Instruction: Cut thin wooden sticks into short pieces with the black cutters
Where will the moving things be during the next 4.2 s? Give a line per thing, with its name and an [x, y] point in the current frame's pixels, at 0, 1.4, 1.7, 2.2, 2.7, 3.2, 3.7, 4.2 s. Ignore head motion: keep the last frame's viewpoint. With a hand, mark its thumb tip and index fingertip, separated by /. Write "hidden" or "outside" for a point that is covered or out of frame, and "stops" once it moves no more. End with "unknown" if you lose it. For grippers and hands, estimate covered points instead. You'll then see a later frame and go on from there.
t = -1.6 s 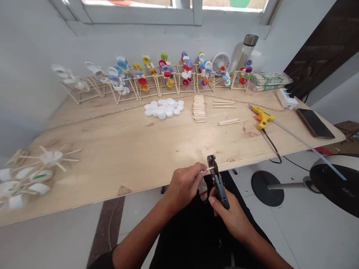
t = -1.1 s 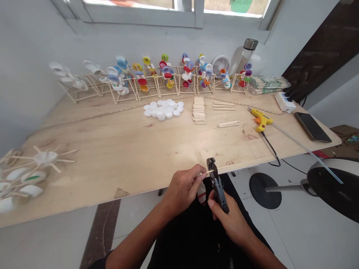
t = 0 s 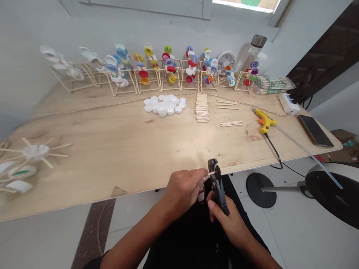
black cutters: [218, 185] [215, 183] [214, 184] [213, 184] [215, 186] [216, 192] [216, 195] [215, 191]
thin wooden stick: [211, 174] [210, 168] [212, 167] [213, 169] [216, 172] [218, 178] [220, 179] [216, 175]
left hand: [206, 179]/[207, 181] [200, 172]/[202, 173] [199, 173]/[204, 169] [201, 174]/[204, 171] [202, 175]/[205, 172] [206, 183]/[207, 188] [209, 186]/[207, 195] [206, 180]/[206, 186]
right hand: [209, 200]/[209, 206] [208, 195]/[208, 202] [208, 194]/[209, 201] [208, 193]/[206, 197] [211, 204]/[211, 207] [217, 207]/[218, 207] [217, 208]/[216, 206] [213, 203]/[213, 208]

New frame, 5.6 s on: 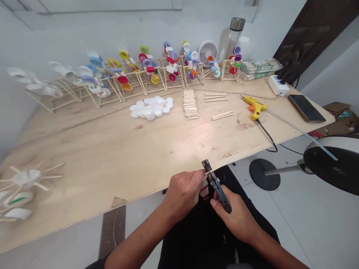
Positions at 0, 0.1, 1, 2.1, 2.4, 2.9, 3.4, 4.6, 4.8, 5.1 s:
black cutters: [217, 185] [217, 187] [213, 179] stops
thin wooden stick: [212, 171] [214, 173] [210, 164] [209, 164] [210, 164] [212, 166] [211, 166] [208, 162] stops
left hand: [201, 178]/[204, 182] [204, 180]/[207, 186] [200, 170]/[199, 175] [199, 169]/[199, 173] [201, 170]/[200, 173] [204, 171]/[201, 179] [205, 172]/[206, 180] [202, 164]/[202, 180] [200, 167]/[201, 179] [199, 168]/[196, 173]
right hand: [215, 201]/[215, 202] [216, 203]/[216, 205] [211, 192]/[209, 196] [209, 192]/[209, 196] [209, 198]/[211, 201] [213, 201]/[214, 203] [214, 198]/[213, 197] [212, 194]/[211, 196] [211, 193]/[212, 197] [211, 192]/[215, 197]

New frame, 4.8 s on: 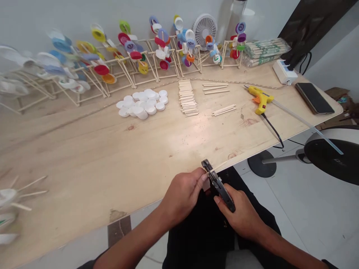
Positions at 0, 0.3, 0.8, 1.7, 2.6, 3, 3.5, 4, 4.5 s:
black cutters: [218, 185] [219, 183] [218, 184] [217, 179] [219, 175] [219, 176] [219, 179] [219, 178] [223, 183]
thin wooden stick: [214, 169] [214, 166] [213, 165] [214, 166] [217, 160] [215, 160] [215, 161] [216, 164] [221, 171]
left hand: [206, 176]/[208, 187] [204, 173]/[201, 179] [203, 171]/[202, 174] [204, 174]/[204, 177] [203, 174]/[206, 172] [201, 172]/[204, 175] [203, 170]/[204, 169] [207, 172]/[206, 178] [213, 179]/[212, 192]
right hand: [217, 199]/[219, 203] [217, 197]/[222, 203] [216, 195]/[219, 200] [217, 200]/[217, 202] [216, 194]/[218, 198] [215, 191]/[222, 201] [214, 190]/[219, 200] [217, 195]/[217, 197] [225, 197]/[228, 199]

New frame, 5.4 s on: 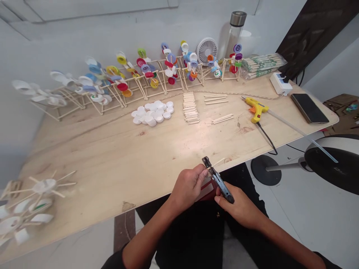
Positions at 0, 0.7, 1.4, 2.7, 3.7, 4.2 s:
black cutters: [218, 180] [220, 185] [218, 182] [217, 177] [217, 179] [229, 177]
thin wooden stick: [213, 165] [215, 170] [213, 170] [211, 164] [214, 170] [219, 148]
short wooden stick piece: hidden hidden hidden [202, 171] [207, 159] [209, 153]
left hand: [207, 172]/[206, 181] [209, 177]/[211, 187] [207, 176]/[210, 183] [205, 171]/[206, 174] [203, 169]/[203, 173] [209, 156]/[208, 160]
right hand: [219, 198]/[221, 200] [222, 202]/[223, 202] [220, 199]/[222, 199] [217, 191]/[218, 196] [215, 187]/[217, 193] [221, 188]/[221, 191]

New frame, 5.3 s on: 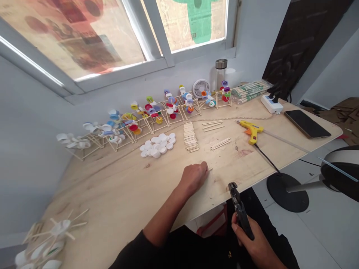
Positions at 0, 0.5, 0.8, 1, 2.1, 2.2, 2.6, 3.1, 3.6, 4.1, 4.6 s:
black cutters: [240, 210] [239, 209] [238, 208] [238, 207] [238, 209] [238, 209] [237, 209] [240, 212] [244, 213] [258, 203] [258, 213]
thin wooden stick: [209, 170] [196, 156] [197, 154] [197, 154] [195, 151] [194, 152] [194, 152] hidden hidden hidden hidden
short wooden stick piece: hidden hidden hidden hidden hidden hidden [184, 161] [210, 149] [209, 171] [209, 199] [209, 245]
thin wooden stick: [222, 146] [222, 146] [222, 146] [222, 146] [222, 146] [222, 146] [222, 146] [222, 146] [222, 146] [218, 181] [232, 222]
left hand: [206, 172]/[204, 173] [193, 158]/[192, 159] [194, 156]/[194, 156] [194, 155]/[194, 155] [193, 156]/[193, 152] [190, 157]/[190, 153] [183, 163]/[185, 161] [209, 152]/[209, 150] [209, 151]/[209, 151] [215, 191]/[212, 195] [219, 250]/[215, 238]
right hand: [232, 223]/[234, 230] [232, 223]/[234, 231] [231, 222]/[233, 228] [231, 220]/[231, 225] [231, 223]/[231, 226] [231, 224]/[231, 227] [230, 225]/[230, 228] [233, 224]/[232, 228] [236, 226]/[237, 231] [244, 213]/[236, 207] [236, 222]/[236, 219]

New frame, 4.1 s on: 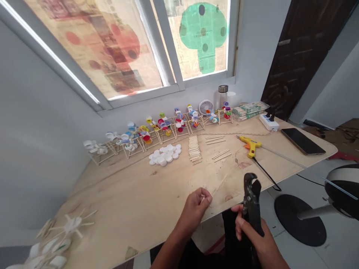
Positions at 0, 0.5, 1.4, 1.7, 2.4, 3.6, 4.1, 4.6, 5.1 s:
black cutters: [252, 209] [249, 213] [238, 203] [230, 202] [223, 206] [230, 190] [232, 189] stops
short wooden stick piece: [208, 204] [205, 248] [192, 233] [200, 225] [204, 230] [207, 215] stops
thin wooden stick: [217, 188] [227, 228] [218, 224] [214, 224] [210, 220] [215, 208] stops
left hand: [213, 196]/[210, 201] [214, 251]/[212, 243] [197, 233]/[205, 237] [206, 228]/[214, 243] [210, 232]/[212, 255] [212, 216]/[215, 228] [212, 217]/[217, 228] [212, 217]/[217, 230] [212, 218]/[217, 231]
right hand: [238, 217]/[233, 213] [229, 220]/[230, 221] [220, 213]/[222, 216] [214, 213]/[216, 219] [207, 222]/[207, 217] [212, 205]/[214, 203] stops

